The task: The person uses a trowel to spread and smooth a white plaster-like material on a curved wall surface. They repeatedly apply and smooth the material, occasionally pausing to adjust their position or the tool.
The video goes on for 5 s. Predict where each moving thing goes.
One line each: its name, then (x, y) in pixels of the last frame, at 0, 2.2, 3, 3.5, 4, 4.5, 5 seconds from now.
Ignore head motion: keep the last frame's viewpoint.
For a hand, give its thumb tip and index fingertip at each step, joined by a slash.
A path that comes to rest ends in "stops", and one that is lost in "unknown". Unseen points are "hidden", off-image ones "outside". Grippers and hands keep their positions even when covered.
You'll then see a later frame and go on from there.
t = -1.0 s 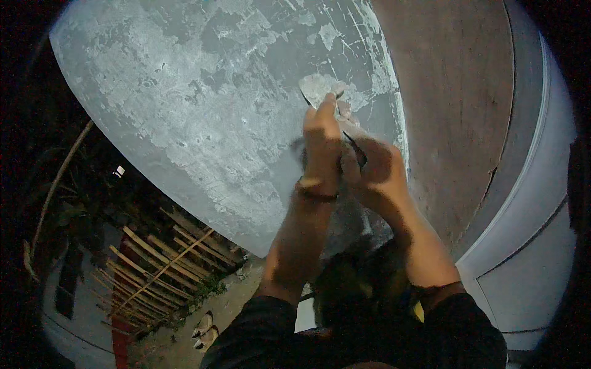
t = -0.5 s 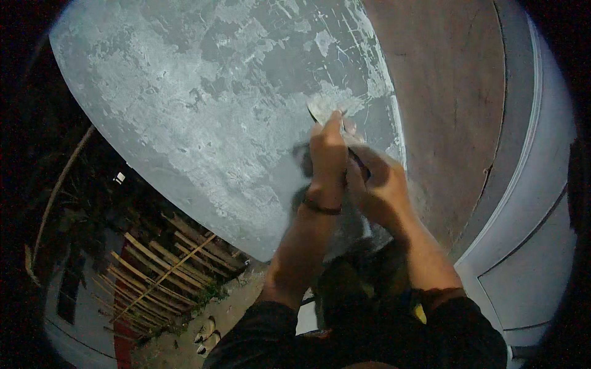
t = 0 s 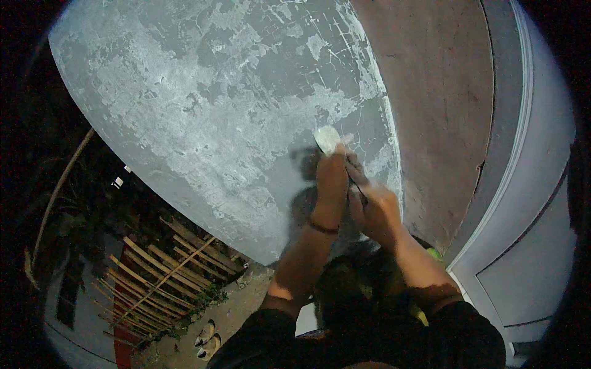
metal putty scraper: (338, 157) (395, 270) (460, 257) (465, 340) hidden hidden hidden
left hand: (342, 149)/(353, 151) (377, 266)/(387, 251) (385, 238)/(387, 235) (373, 262)/(376, 259) (341, 267)/(345, 263) (336, 346)/(331, 342) (230, 267)/(219, 265)
right hand: (355, 193)/(350, 174) (396, 291)/(386, 281) (444, 272)/(450, 262) (458, 345)/(457, 347) (445, 352)/(443, 353) (485, 303)/(489, 302) (470, 297)/(467, 301)

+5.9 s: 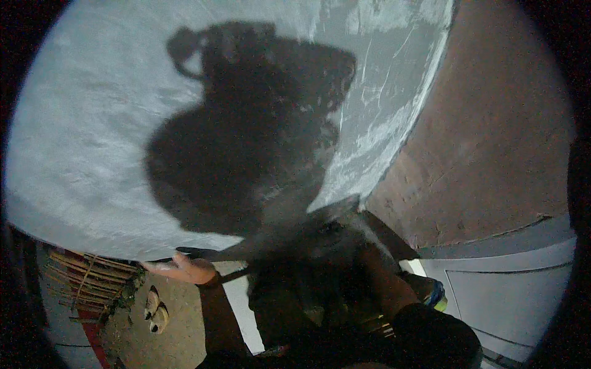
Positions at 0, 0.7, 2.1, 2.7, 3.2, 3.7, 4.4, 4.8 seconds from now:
metal putty scraper: hidden (364, 242) (388, 314) (394, 319) (387, 329) (387, 323) (394, 321) (396, 320)
brown rectangular sharpening stone: hidden hidden (387, 279) (397, 297) (397, 308) (389, 298) (396, 300) (397, 300)
left hand: (169, 249)/(139, 257) (197, 260)/(146, 262) (380, 292)/(387, 275) (390, 307)/(399, 290) (390, 319)/(381, 315) (385, 306)/(383, 314) (393, 307)/(390, 316) (391, 310)/(387, 307)
right hand: (354, 239)/(362, 229) (356, 251)/(370, 246) (377, 319)/(384, 319) (387, 323)/(390, 323) (380, 335)/(379, 333) (381, 327)/(385, 328) (382, 328)/(393, 326) (382, 328)/(388, 324)

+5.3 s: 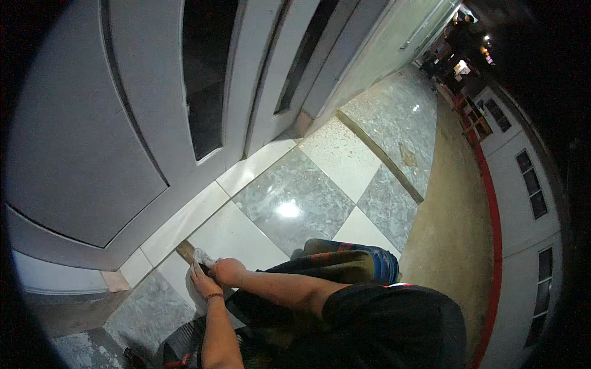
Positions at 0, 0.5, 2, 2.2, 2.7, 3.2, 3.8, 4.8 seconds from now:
metal putty scraper: (207, 261) (212, 259) (206, 249) (213, 254) (210, 236) (213, 248) (220, 256) (212, 247)
brown rectangular sharpening stone: (191, 256) (198, 254) (197, 257) (196, 257) (198, 258) (202, 250) (205, 247) (206, 247)
left hand: (203, 270)/(195, 263) (204, 267)/(197, 260) (204, 266)/(193, 265) (200, 264)/(193, 267) (214, 268)/(195, 264) (210, 263)/(200, 259) (218, 261)/(203, 259) (223, 261)/(203, 257)
right hand: (216, 274)/(218, 271) (223, 270)/(225, 267) (219, 266)/(219, 261) (222, 269)/(223, 265) (218, 253)/(219, 250) (224, 262)/(229, 257) (220, 262)/(223, 257) (220, 258)/(220, 254)

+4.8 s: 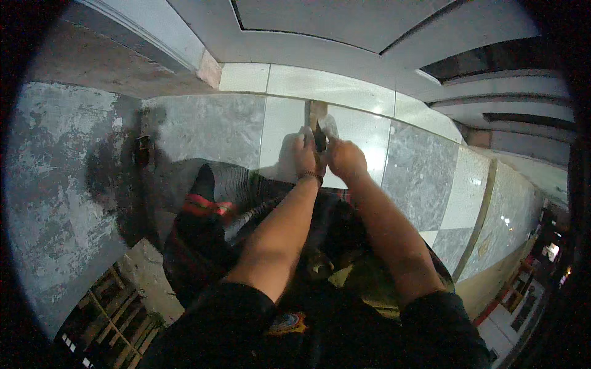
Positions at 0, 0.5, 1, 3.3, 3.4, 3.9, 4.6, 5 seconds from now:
metal putty scraper: (331, 134) (332, 141) (328, 120) (323, 128) (326, 141) (323, 135) (324, 139) (324, 129)
left hand: (317, 149)/(305, 128) (322, 152)/(306, 128) (317, 148)/(307, 131) (303, 141)/(302, 139) (308, 143)/(302, 138) (309, 139)/(302, 142) (316, 147)/(305, 139) (309, 137)/(304, 140)
right hand: (329, 149)/(330, 145) (327, 149)/(333, 149) (327, 148)/(331, 145) (316, 148)/(323, 142) (320, 147)/(324, 141) (321, 147)/(321, 139) (322, 143)/(323, 137) (322, 140)/(324, 140)

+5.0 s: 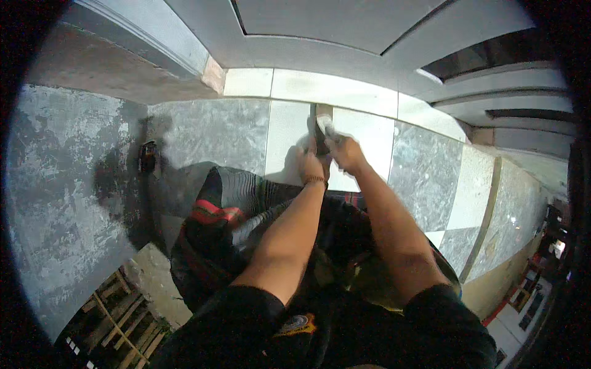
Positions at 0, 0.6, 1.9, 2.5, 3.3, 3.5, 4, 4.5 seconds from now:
metal putty scraper: (329, 132) (328, 148) (333, 134) (336, 127) (334, 122) (337, 146) (341, 139) (342, 140)
left hand: (313, 141)/(309, 143) (312, 141)/(308, 142) (321, 144)/(307, 140) (328, 158)/(312, 142) stops
right hand: (327, 142)/(329, 143) (326, 147)/(327, 136) (331, 146)/(332, 142) (339, 150)/(340, 147) (333, 138)/(338, 139) (332, 156)/(335, 149) (346, 140)/(336, 142) (336, 157)/(341, 153)

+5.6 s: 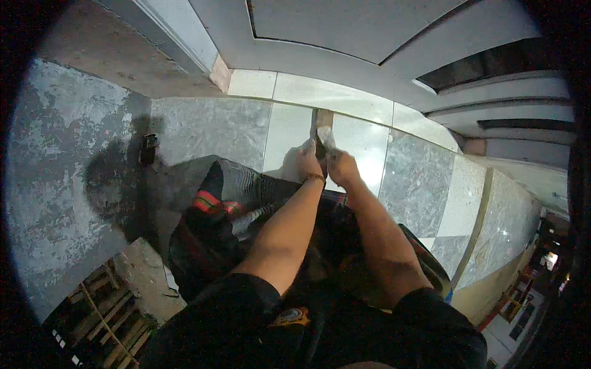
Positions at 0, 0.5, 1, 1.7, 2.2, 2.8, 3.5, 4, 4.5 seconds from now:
metal putty scraper: (329, 143) (330, 120) (347, 52) (144, 10) hidden hidden hidden hidden hidden
brown rectangular sharpening stone: (322, 132) (322, 136) (315, 117) hidden hidden hidden hidden hidden hidden
left hand: (314, 143)/(307, 150) (318, 146)/(308, 148) outside unknown
right hand: (326, 154)/(326, 156) (328, 135)/(329, 123) (324, 84)/(313, 71) (177, 53)/(183, 14) (86, 60)/(85, 54) unknown

